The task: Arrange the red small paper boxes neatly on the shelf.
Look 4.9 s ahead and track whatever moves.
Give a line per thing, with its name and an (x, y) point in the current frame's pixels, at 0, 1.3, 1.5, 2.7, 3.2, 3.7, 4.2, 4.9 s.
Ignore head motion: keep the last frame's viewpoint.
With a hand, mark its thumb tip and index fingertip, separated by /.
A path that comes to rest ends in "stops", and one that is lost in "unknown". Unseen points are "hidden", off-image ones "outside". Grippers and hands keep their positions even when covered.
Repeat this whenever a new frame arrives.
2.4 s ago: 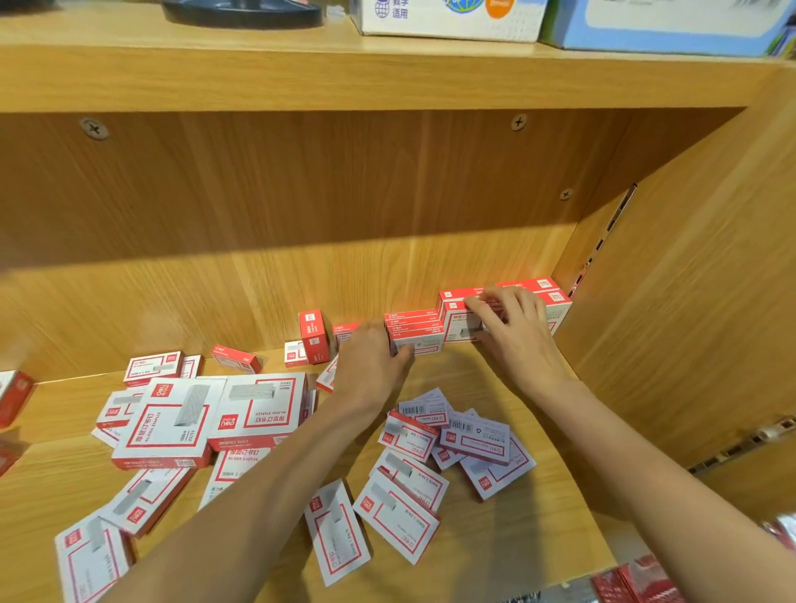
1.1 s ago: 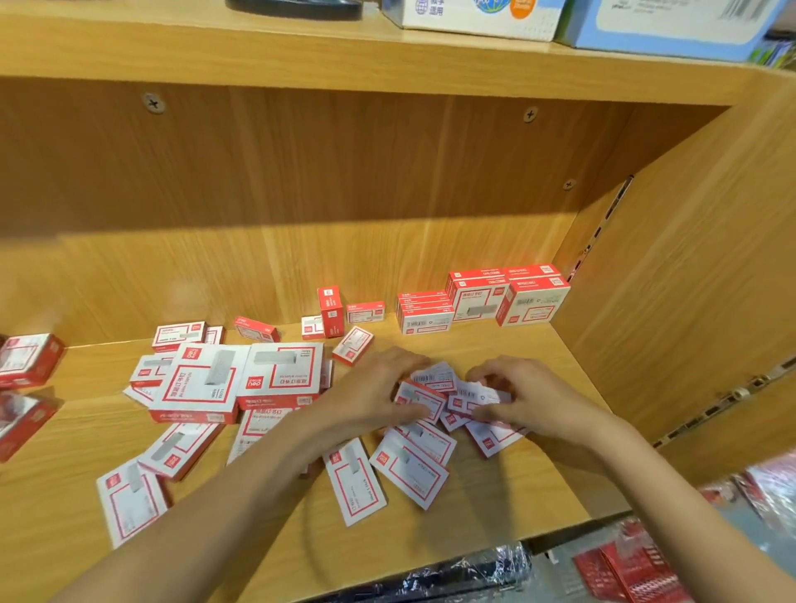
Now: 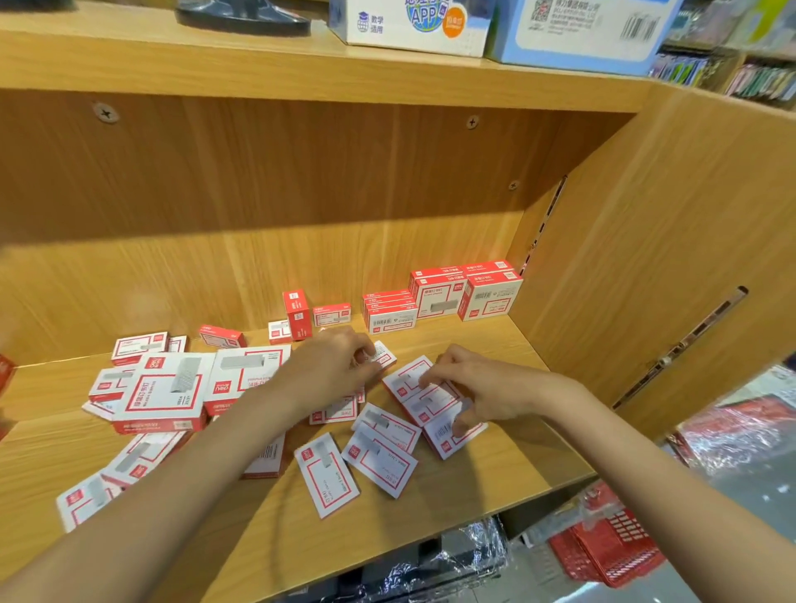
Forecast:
bunch of flat red-and-white staple boxes: (422, 394) (416, 384) (406, 375) (399, 326) (393, 328) (396, 329) (399, 329) hidden
flat red-and-white staple box: (453, 431) (453, 431) (452, 438) (401, 338) (397, 338) (412, 333) hidden hidden
flat red-and-white staple box: hidden hidden hidden (364, 345) (347, 333) (381, 337) (418, 340) (402, 342)
tiny red-and-white staple box: (379, 356) hidden hidden (352, 389) stops
left hand: (386, 358)/(378, 346) (413, 384)/(416, 354) (405, 373)/(406, 353) (373, 355)/(353, 333) (365, 352)/(345, 306) (371, 341)/(394, 318) (386, 349)/(377, 325) (378, 345)/(383, 324)
right hand: (448, 430)/(416, 385) (421, 387)/(435, 365) (457, 450)/(455, 409) (405, 337)/(400, 304) (409, 344)/(404, 312) (410, 354)/(412, 313) (422, 346)/(428, 313) (410, 340)/(407, 301)

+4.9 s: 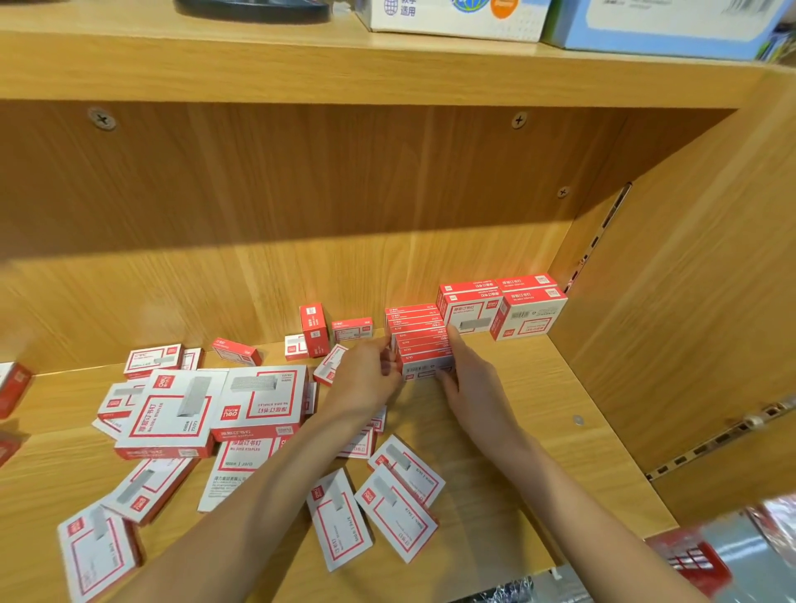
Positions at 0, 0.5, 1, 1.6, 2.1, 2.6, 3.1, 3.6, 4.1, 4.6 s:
pair of flat red-and-white staple boxes: (399, 501) (399, 501) (406, 469) (426, 387) (424, 380) (427, 381) hidden hidden hidden hidden
flat red-and-white staple box: hidden hidden hidden hidden hidden hidden (429, 380) (434, 381) (483, 327) (469, 329)
left hand: (401, 367)/(406, 343) (376, 366)/(381, 334) (358, 501)/(373, 412) (365, 436)/(381, 389) (364, 437)/(378, 390) (365, 438)/(374, 393) (414, 400)/(426, 372) (424, 395)/(422, 377) (416, 398)/(393, 364) (435, 400)/(427, 313)
right hand: (435, 364)/(434, 320) (443, 375)/(439, 340) (392, 484)/(395, 407) (436, 400)/(433, 367) (432, 391)/(443, 340) (442, 402)/(440, 365) (446, 383)/(440, 372) (441, 379)/(437, 356) (498, 325)/(495, 306) (484, 331)/(484, 313)

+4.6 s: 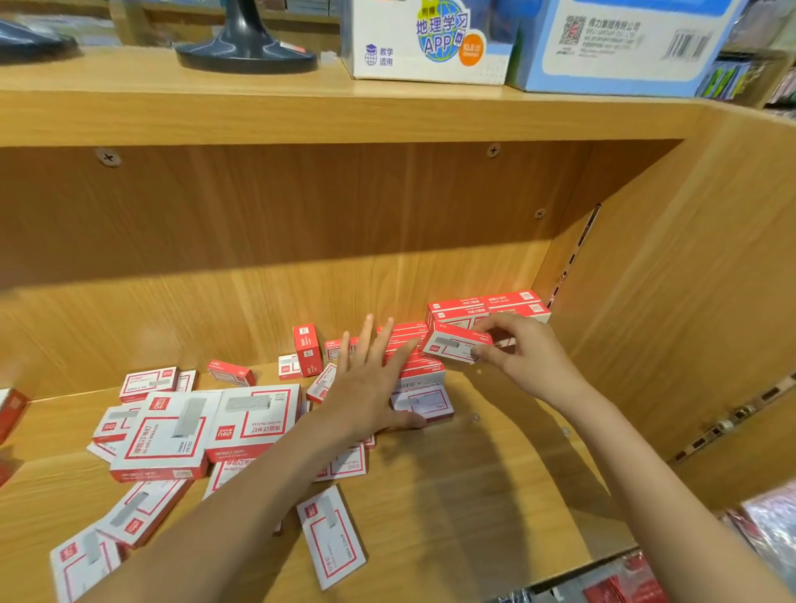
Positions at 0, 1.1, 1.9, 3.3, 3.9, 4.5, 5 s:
flat red-and-white staple box: (456, 344) (471, 395) (476, 379) (402, 332) (407, 328) hidden hidden
flat red-and-white staple box: (424, 403) (423, 422) (421, 389) (424, 399) stops
left hand: (426, 415)/(417, 330) (410, 425)/(398, 417) (415, 394)/(399, 345) (424, 405)/(400, 335) (433, 400)/(399, 328) (324, 404)/(325, 382) (269, 484)/(286, 433)
right hand: (471, 346)/(470, 329) (483, 394)/(480, 381) (489, 378)/(487, 359) (416, 327)/(423, 331) (424, 400)/(423, 337) (392, 419)/(396, 396) (340, 456)/(339, 424)

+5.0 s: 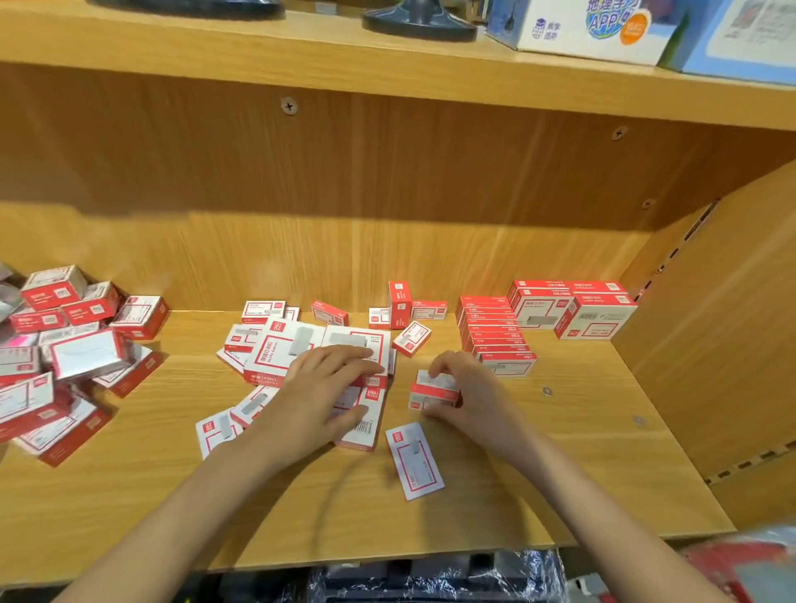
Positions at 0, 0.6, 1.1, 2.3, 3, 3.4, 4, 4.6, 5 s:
large red-and-white staple box: (358, 348) (358, 348) (358, 348) (358, 348) (390, 320) (455, 319) (531, 416) (588, 361) (583, 358)
large red-and-white staple box: (282, 351) (282, 351) (282, 351) (282, 351) (290, 358) (312, 349) (341, 357) stops
tiny red-and-white staple box: (432, 398) (418, 359) (428, 368) stops
tiny red-and-white staple box: (435, 382) (417, 347) (423, 355) stops
left hand: (370, 405)/(381, 370) (344, 386)/(363, 363) (321, 348)/(326, 346) (113, 381)/(126, 364) (303, 391)/(315, 332) (335, 384)/(331, 316) (458, 406)/(463, 365) (500, 366)/(501, 344) (523, 364)/(511, 322)
right hand: (423, 399)/(426, 371) (420, 360)/(413, 344) (383, 296)/(411, 280) (188, 313)/(163, 318) (384, 341)/(403, 300) (458, 326)/(451, 323) (537, 426)/(534, 391) (603, 355)/(600, 334) (591, 350)/(583, 322)

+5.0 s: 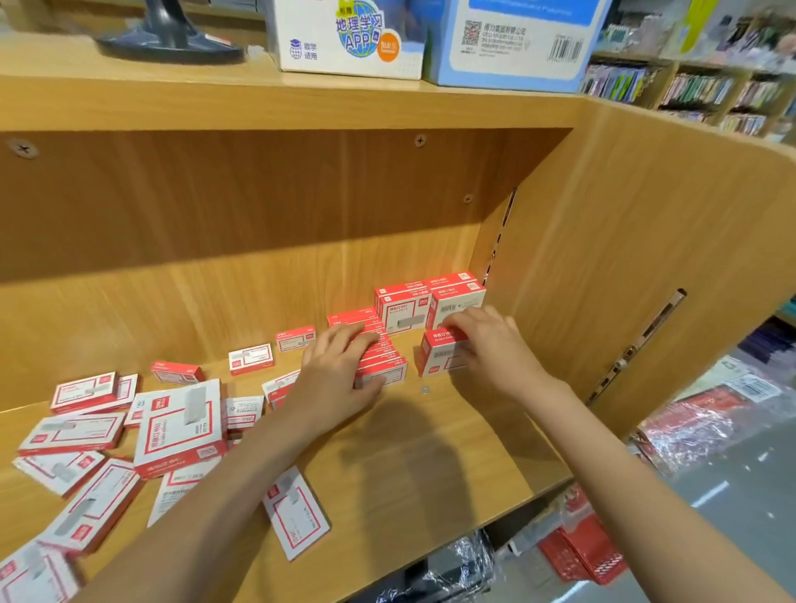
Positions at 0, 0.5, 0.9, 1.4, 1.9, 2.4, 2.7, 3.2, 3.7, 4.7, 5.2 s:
large red-and-white staple box: (445, 351) (449, 345) (454, 319) stops
large red-and-white staple box: (180, 426) (180, 426) (180, 426) (180, 426) (180, 426) (180, 426) (180, 426) (180, 426) (181, 420) (157, 429) (252, 390)
flat red-and-white staple box: (295, 513) (295, 513) (295, 513) (295, 513) (322, 440) (374, 399) (383, 393) (392, 379) stops
tiny red-and-white staple box: (298, 402) (298, 402) (298, 402) (298, 402) (298, 402) (298, 402) (298, 402) (297, 402) (292, 353) (281, 354) (273, 355)
tiny red-and-white staple box: (293, 390) (293, 390) (293, 390) (293, 390) (293, 390) (293, 390) (293, 390) (291, 390) (289, 342) (279, 345) (272, 347)
tiny red-and-white staple box: (280, 388) (280, 388) (280, 388) (280, 388) (280, 388) (280, 388) (280, 388) (280, 388) (280, 388) (284, 357) hidden
left hand: (390, 372)/(377, 332) (385, 379)/(374, 326) (386, 385)/(373, 331) (233, 408)/(229, 390) (215, 438)/(205, 401) (298, 408)/(279, 372) (298, 399)/(285, 370) (228, 396)/(226, 387) (224, 397)/(225, 379) (181, 464)/(153, 379) (256, 429)/(243, 364)
right hand: (450, 341)/(439, 316) (462, 338)/(450, 314) (475, 327)/(475, 296) (291, 459)/(296, 424) (310, 456)/(293, 398) (368, 405)/(361, 385) (386, 405)/(380, 364) (311, 408)/(292, 368) (290, 352)/(287, 325) (291, 374)/(282, 368) (285, 400)/(273, 374)

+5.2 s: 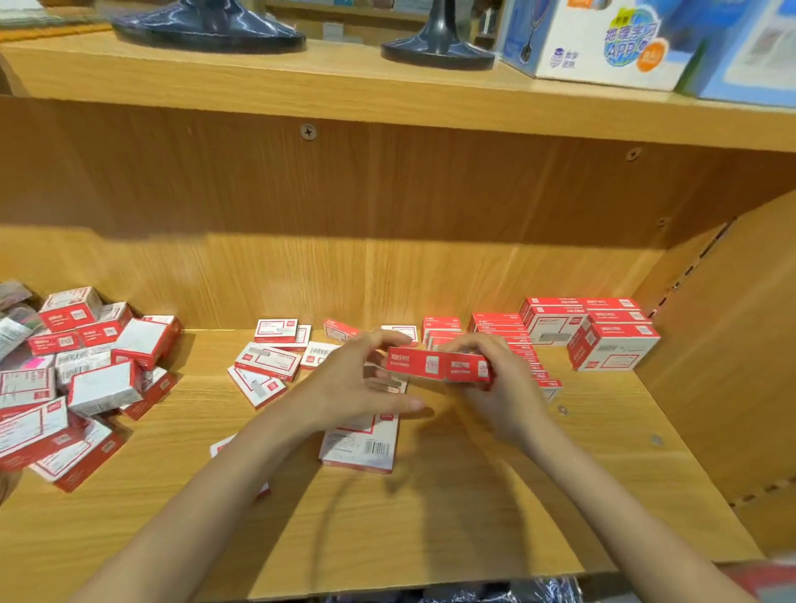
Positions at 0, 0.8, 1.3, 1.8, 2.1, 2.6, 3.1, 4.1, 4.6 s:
large red-and-white staple box: (435, 366) (635, 383) (618, 352) (634, 365) stops
medium red-and-white box with barcode: (362, 443) (362, 443) (362, 443) (362, 443) (361, 433) (377, 424) (463, 422) (576, 323) (597, 326)
left hand: (424, 400)/(418, 340) (530, 373)/(534, 352) (532, 389)/(524, 358) (378, 416)/(370, 391) (340, 479)/(343, 391) (369, 451)/(364, 384) (426, 421)/(440, 394) (512, 388)/(510, 339) (547, 381)/(522, 323)
right hand: (441, 381)/(442, 355) (641, 396)/(642, 357) (614, 388)/(609, 341) (412, 387)/(402, 368) (400, 379)/(388, 358) (373, 456)/(377, 365) (466, 424)/(467, 406) (591, 321)/(578, 299) (587, 314)/(609, 294)

